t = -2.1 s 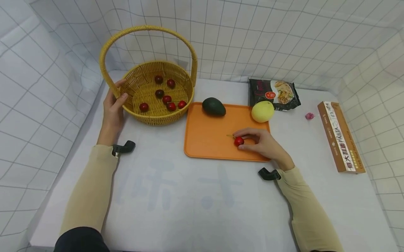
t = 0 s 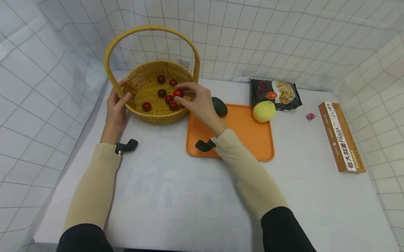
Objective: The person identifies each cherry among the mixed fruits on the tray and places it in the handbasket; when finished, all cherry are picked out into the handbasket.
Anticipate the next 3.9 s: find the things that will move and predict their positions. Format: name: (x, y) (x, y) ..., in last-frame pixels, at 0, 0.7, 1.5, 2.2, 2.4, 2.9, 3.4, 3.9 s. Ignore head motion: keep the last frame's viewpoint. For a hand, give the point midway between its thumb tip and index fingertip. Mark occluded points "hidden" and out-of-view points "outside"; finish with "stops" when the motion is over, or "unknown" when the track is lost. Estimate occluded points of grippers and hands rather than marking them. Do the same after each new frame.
right hand: (170, 93) (164, 88) (217, 109) (264, 127) (278, 127) (284, 127) (282, 129) (278, 130)

